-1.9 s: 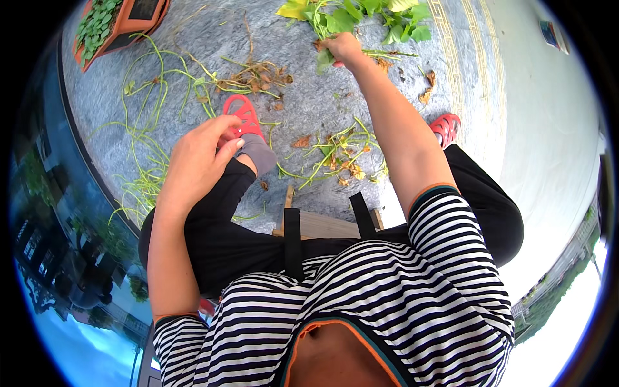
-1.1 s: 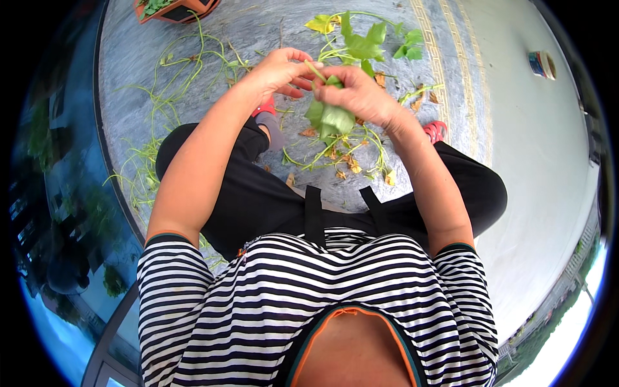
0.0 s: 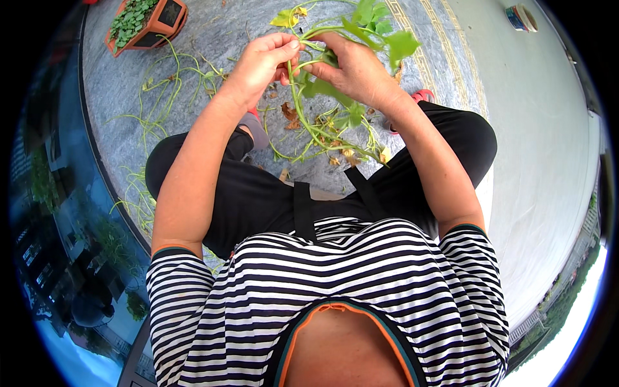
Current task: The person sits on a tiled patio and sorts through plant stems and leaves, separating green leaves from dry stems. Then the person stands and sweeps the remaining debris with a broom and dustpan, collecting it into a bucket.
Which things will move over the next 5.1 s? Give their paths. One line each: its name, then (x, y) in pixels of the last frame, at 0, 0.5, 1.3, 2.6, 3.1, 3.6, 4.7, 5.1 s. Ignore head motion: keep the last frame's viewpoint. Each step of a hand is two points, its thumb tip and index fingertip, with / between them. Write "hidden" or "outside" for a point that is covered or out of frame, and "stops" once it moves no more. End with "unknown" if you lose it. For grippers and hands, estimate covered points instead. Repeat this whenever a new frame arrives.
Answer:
bunch of green leaves: (327, 85) (293, 178) (355, 118) (350, 100) (366, 100) (359, 118) (359, 114) (394, 72)
long leafy green vine: (294, 82) (268, 82) (304, 62) (301, 102) (293, 128) (234, 67) (307, 87) (300, 97)
left hand: (298, 43)/(305, 47) (257, 26)/(260, 29) (299, 74)/(301, 71) (298, 61)/(298, 50) (228, 59)/(240, 42) (200, 38)/(192, 1) (312, 80)/(312, 71) (303, 82)/(307, 80)
right hand: (308, 66)/(314, 45) (288, 165)/(298, 153) (323, 83)/(325, 94) (315, 83)/(308, 70) (354, 72)/(350, 59) (322, 91)/(323, 86) (325, 79)/(331, 69) (384, 29)/(377, 28)

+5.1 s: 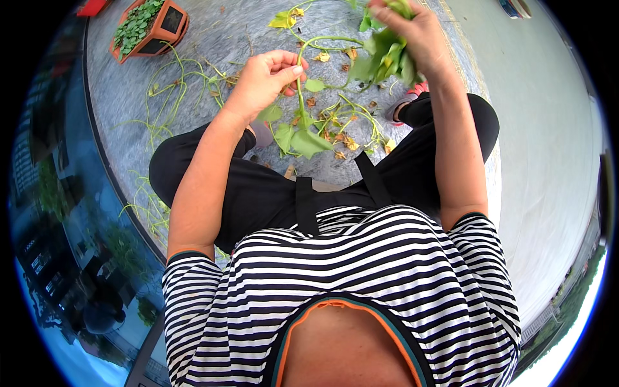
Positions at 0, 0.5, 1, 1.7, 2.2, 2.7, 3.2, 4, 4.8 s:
bunch of green leaves: (389, 52) (382, 69) (325, 107) (386, 47) (399, 81) (389, 85) (360, 40) (397, 129) (379, 93)
long leafy green vine: (300, 82) (302, 80) (277, 52) (192, 49) hidden hidden hidden hidden hidden
curved vine with green leaves at its tip: (308, 4) (308, 4) (308, 4) (308, 4) (308, 4) (290, 28) outside (263, 92) (322, 45)
left hand: (302, 68)/(306, 66) (300, 60)/(302, 55) (291, 57)/(292, 52) (128, 63)/(141, 60) (106, 92)/(129, 71) (117, 74)/(129, 61) (187, 35)/(196, 30) (225, 42)/(248, 46) (281, 51)/(282, 67)
right hand: (373, 11)/(368, 12) (340, 32)/(346, 28) (299, 65)/(294, 75) (409, 20)/(405, 20) (394, 50)/(400, 50) (370, 61)/(370, 58) (343, 15)/(339, 17) (364, 160)/(368, 161) (367, 59)/(356, 62)

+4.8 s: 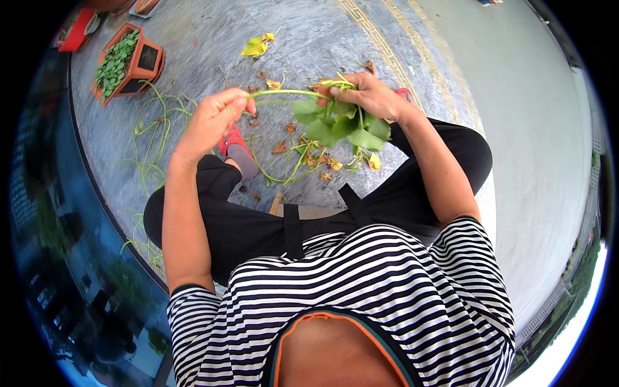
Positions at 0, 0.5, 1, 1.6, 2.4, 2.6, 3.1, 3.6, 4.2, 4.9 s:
bunch of green leaves: (346, 122) (341, 149) (392, 79) (380, 91) (361, 101) (360, 103) (355, 118) (318, 149) (343, 138) (337, 116)
curved vine with green leaves at its tip: (280, 92) (264, 95) (212, 68) hidden hidden hidden hidden hidden hidden hidden
withered vine with dry brown leaves: (233, 102) (233, 102) (233, 102) (233, 102) (230, 97) (233, 101) (230, 104) (252, 90) (260, 125) (98, 203)
left hand: (246, 99)/(250, 112) (224, 95)/(222, 92) (240, 104)/(245, 101) (143, 178)/(134, 172) (204, 110)/(206, 108) (212, 120)/(210, 117) (241, 123)/(235, 126) (271, 107)/(269, 106) (255, 110)/(267, 112) (99, 176)/(106, 171)
right hand: (331, 90)/(321, 93) (318, 123)/(315, 131) (420, 37)/(408, 39) (387, 37)/(384, 44) (357, 81)/(355, 75) (355, 85)/(353, 78) (337, 91)/(334, 86) (289, 108)/(288, 107) (301, 127)/(308, 120) (321, 56)/(319, 58)

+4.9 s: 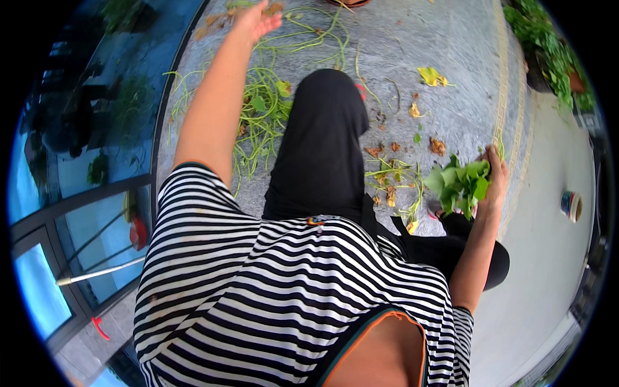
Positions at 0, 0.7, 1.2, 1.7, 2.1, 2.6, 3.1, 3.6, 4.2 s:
bunch of green leaves: (460, 184) (436, 207) (428, 215) (426, 214) (427, 214) (425, 206) (427, 197) (444, 180) (393, 140)
withered vine with dry brown leaves: (230, 16) (236, 95) stops
short green sprig with a few leaves: (269, 97) (269, 97) (269, 97) (269, 97) (269, 97) (239, 81) outside (449, 73) (448, 95)
left hand: (263, 3)/(268, 8) (281, 100)/(276, 92) (266, 102)/(267, 95) (266, 101)/(268, 95) (266, 103)/(269, 98) (229, 100)/(228, 102) (234, 15)/(243, 16) (401, 52)/(391, 66) (404, 83)/(400, 89)
right hand: (492, 149)/(488, 147) (451, 173)/(452, 174) (434, 182)/(435, 182) (432, 181)/(433, 182) (432, 183)/(433, 183) (427, 174)/(429, 176) (437, 164)/(439, 165) (466, 145)/(470, 145) (410, 96)/(416, 94)

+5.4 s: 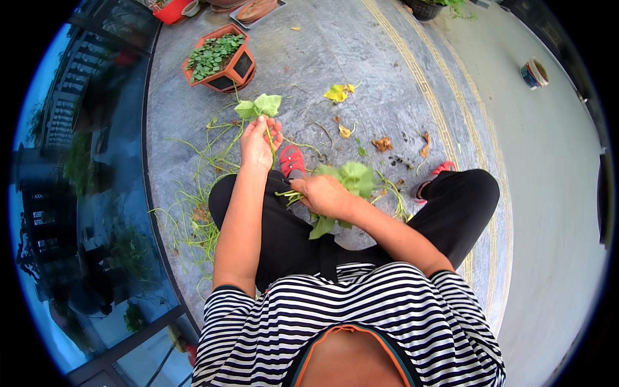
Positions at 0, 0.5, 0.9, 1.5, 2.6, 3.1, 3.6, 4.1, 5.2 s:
bunch of green leaves: (339, 193) (348, 184) (352, 189) (375, 180) (362, 187) (407, 150) (477, 151) (458, 152) (474, 170)
short green sprig with a few leaves: (259, 108) (325, 159) hidden hidden hidden hidden hidden hidden hidden
wilted yellow leaf: (338, 93) (338, 93) (338, 93) (338, 93) (338, 93) (338, 93) (338, 93) (338, 93) (337, 158)
left hand: (268, 116)/(271, 117) (318, 163)/(317, 159) (318, 164)/(317, 160) (323, 168)/(317, 170) (309, 160)/(306, 159) (210, 137)/(210, 137) (122, 194)/(117, 212) (312, 102)/(309, 96) (328, 162)/(322, 154)
right hand: (303, 198)/(301, 190) (331, 157)/(335, 152) (328, 163)/(331, 161) (341, 162)/(346, 160) (338, 165)/(343, 163) (432, 112)/(427, 113) (510, 117)/(503, 131) (464, 123)/(468, 122) (463, 159)/(464, 147)

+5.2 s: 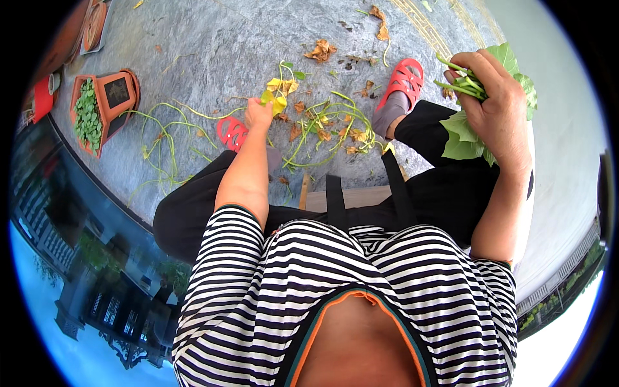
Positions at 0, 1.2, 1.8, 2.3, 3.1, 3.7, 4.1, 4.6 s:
bunch of green leaves: (486, 108) (448, 138) (517, 198) (438, 230) hidden hidden hidden hidden
wilted yellow leaf: (277, 95) hidden (278, 82) stops
left hand: (270, 105)/(258, 102) (397, 111)/(402, 95) (162, 107)/(162, 105) (184, 108)/(196, 127) (161, 162)/(174, 173) (186, 205)/(178, 201) (176, 173)/(168, 170) (198, 199)/(192, 193)
right hand: (459, 81)/(457, 62) (448, 86)/(446, 62) (543, 211)/(538, 207) (428, 218)/(439, 225) (527, 176)/(533, 161) (481, 176)/(485, 156) (497, 140)/(492, 124) (482, 188)/(475, 179)

